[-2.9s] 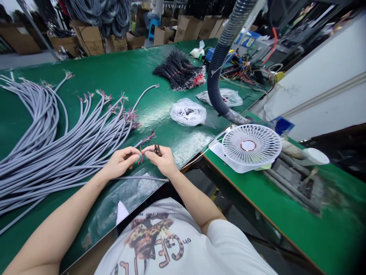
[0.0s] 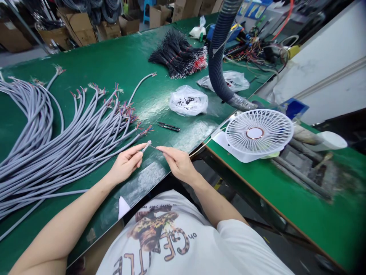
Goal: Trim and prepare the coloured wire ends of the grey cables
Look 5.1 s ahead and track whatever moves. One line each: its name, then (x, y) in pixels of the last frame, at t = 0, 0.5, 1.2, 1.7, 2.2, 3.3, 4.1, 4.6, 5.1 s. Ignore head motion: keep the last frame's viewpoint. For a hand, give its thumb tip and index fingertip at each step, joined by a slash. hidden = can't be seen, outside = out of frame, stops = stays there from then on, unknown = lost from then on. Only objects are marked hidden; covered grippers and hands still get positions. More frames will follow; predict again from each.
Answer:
grey cable: (77, 192) (80, 192) (71, 195) (69, 196) (69, 197) (60, 200) (60, 199) (64, 203) (64, 203)
thin metal pick: (157, 149) (148, 167) (152, 147) (141, 169) (149, 148) (147, 148) (138, 185) (157, 153) (156, 153)
left hand: (144, 153)/(148, 143) (146, 154)/(150, 146) (143, 150)/(146, 144) (141, 147)/(142, 146) (143, 147)/(142, 148) (138, 146)/(139, 152) (136, 143)/(137, 148) (142, 154)/(145, 154) (142, 155)/(145, 153)
right hand: (165, 154)/(155, 149) (154, 168)/(146, 168) (159, 153)/(150, 148) (149, 167)/(141, 166) (155, 153)/(147, 148) (153, 153)/(145, 149) (144, 178)/(138, 179) (163, 156)/(157, 155) (160, 156)/(154, 155)

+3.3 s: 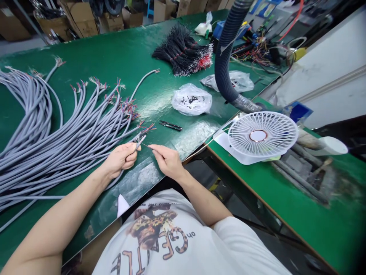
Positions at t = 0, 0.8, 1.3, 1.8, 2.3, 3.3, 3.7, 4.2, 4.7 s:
grey cable: (58, 197) (58, 196) (62, 200) (62, 200) (59, 200) (60, 195) (67, 198) (90, 190) (59, 219)
thin metal pick: (149, 147) (139, 184) (159, 152) (158, 152) (144, 183) (146, 145) (166, 138) (162, 143) (199, 138)
left hand: (140, 144)/(140, 150) (137, 141)/(138, 146) (143, 152)/(147, 152) (143, 154)/(146, 152) (142, 150)/(143, 150) (141, 144)/(142, 154) (146, 150)/(146, 151) (150, 153)/(150, 152) (108, 154)/(112, 152)
right hand: (155, 152)/(146, 148) (145, 177)/(139, 178) (164, 155)/(158, 154) (161, 155)/(155, 154) (150, 175)/(145, 179) (151, 149)/(143, 146) (172, 143)/(164, 140) (166, 146)/(158, 145) (199, 140)/(194, 141)

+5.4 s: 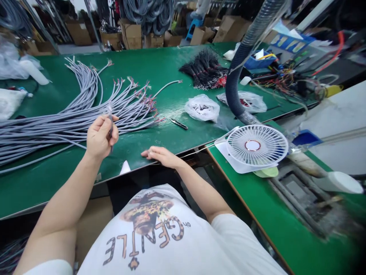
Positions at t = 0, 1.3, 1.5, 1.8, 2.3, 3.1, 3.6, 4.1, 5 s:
grey cable: (77, 144) hidden hidden (81, 146) (102, 144) (110, 145) (93, 139) (89, 138) (86, 139)
thin metal pick: (148, 154) (142, 133) (148, 141) (161, 144) (167, 154) (126, 164) (133, 167) (126, 167) (131, 170)
right hand: (152, 149)/(155, 154) (136, 128)/(139, 132) (146, 137)/(149, 141) (158, 139)/(158, 144) (170, 156)/(164, 155) (132, 165)/(129, 168) (138, 165)/(135, 167) (131, 169)/(131, 173) (136, 170)/(134, 173)

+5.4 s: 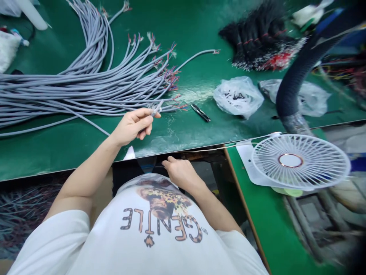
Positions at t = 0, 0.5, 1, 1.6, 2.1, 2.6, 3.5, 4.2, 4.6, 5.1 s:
grey cable: (94, 125) (109, 130) (111, 132) (113, 133) (113, 133) (113, 133) (112, 131) (115, 133) (114, 132) (114, 129)
thin metal pick: (161, 166) (179, 142) (182, 147) (179, 149) (179, 149) (180, 150) (179, 153) (177, 156) (172, 148) (176, 141)
left hand: (154, 119)/(158, 118) (166, 137)/(168, 136) (168, 145)/(169, 145) (168, 148)/(171, 148) (168, 149)/(171, 149) (167, 150)/(170, 151) (167, 150)/(171, 152) (165, 145)/(175, 144) (167, 142)/(176, 135) (170, 136)/(175, 130)
right hand: (169, 166)/(165, 168) (186, 147)/(179, 143) (187, 148)/(182, 149) (184, 150)/(179, 151) (183, 150)/(180, 152) (181, 151)/(181, 153) (178, 155)/(182, 156) (175, 159)/(177, 162) (172, 149)/(167, 141) (174, 140)/(170, 139)

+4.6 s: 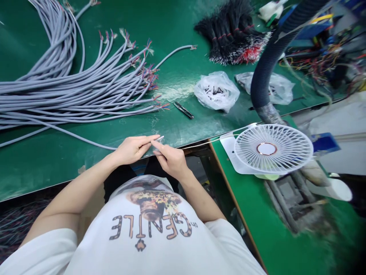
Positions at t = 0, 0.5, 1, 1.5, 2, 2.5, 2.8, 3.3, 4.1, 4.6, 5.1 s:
grey cable: (91, 142) (89, 140) (98, 136) (100, 137) (98, 137) stops
thin metal pick: (157, 151) (160, 144) (169, 141) (163, 144) (162, 144) (163, 146) (161, 143) (163, 143) (165, 141) (165, 149) (161, 142)
left hand: (151, 145)/(160, 137) (152, 139)/(158, 132) (156, 144)/(162, 139) (154, 145)/(162, 141) (155, 145)/(162, 142) (155, 146)/(162, 143) (153, 145)/(160, 141) (153, 145)/(155, 144) (154, 143)/(163, 142) (153, 141)/(163, 129) (154, 140)/(161, 128)
right hand: (157, 152)/(151, 144) (158, 143)/(154, 142) (176, 146)/(169, 140) (174, 146)/(164, 143) (172, 146)/(162, 143) (171, 147)/(160, 144) (167, 147)/(159, 141) (163, 145)/(158, 139) (165, 144)/(160, 135) (166, 150)/(163, 138) (161, 143)/(157, 139)

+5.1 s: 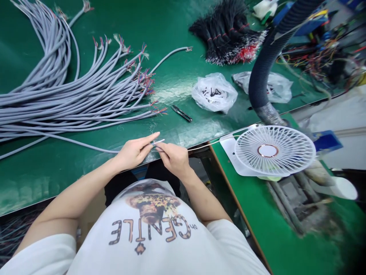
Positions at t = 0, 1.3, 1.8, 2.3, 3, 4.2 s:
grey cable: (93, 147) (74, 145) (67, 143) (65, 143) (65, 147) (68, 149)
thin metal pick: (160, 149) (159, 146) (162, 132) (153, 133) (167, 126) (151, 133)
left hand: (152, 147)/(159, 134) (146, 149)/(151, 126) (135, 135)/(140, 115) (137, 135)/(140, 114) (134, 133)/(137, 113) (137, 131)/(141, 129)
right hand: (159, 149)/(155, 145) (150, 150)/(145, 149) (148, 143)/(148, 121) (137, 138)/(134, 137) (152, 133)/(146, 121) (141, 133)/(141, 135)

